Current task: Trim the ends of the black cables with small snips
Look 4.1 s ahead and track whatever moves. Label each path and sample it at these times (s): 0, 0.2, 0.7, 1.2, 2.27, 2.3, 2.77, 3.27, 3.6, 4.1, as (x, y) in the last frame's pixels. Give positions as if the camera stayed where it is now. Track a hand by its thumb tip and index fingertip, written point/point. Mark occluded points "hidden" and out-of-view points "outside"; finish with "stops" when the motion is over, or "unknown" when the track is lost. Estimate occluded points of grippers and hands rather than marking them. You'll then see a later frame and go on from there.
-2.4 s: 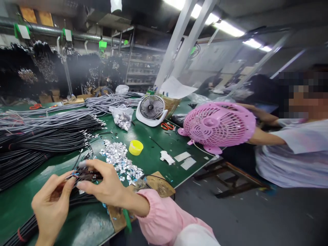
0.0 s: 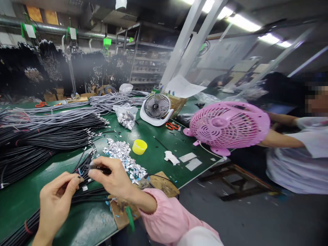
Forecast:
small dark snips: (101, 169) (92, 178) (99, 163) (115, 150) (112, 156) (114, 154) (97, 166) (90, 182) (92, 196) (103, 165)
black cable: (63, 189) (68, 190) (67, 187) (66, 188) (62, 187) (62, 187) (67, 187) (65, 189) (68, 191) (71, 192)
left hand: (79, 176)/(80, 185) (82, 178)/(85, 185) (82, 177)/(80, 192) (80, 178)/(82, 188) (76, 173)/(72, 194) (75, 173)/(71, 194) (80, 179)/(79, 183) (78, 176)/(77, 191) (87, 177)/(77, 199) (87, 181)/(84, 195)
right hand: (82, 171)/(87, 176) (85, 178)/(86, 180) (79, 174)/(86, 185) (97, 157)/(104, 166) (94, 160)/(98, 170) (95, 158)/(101, 168) (79, 170)/(88, 176) (87, 178)/(81, 175) (92, 184)/(92, 192) (89, 171)/(103, 178)

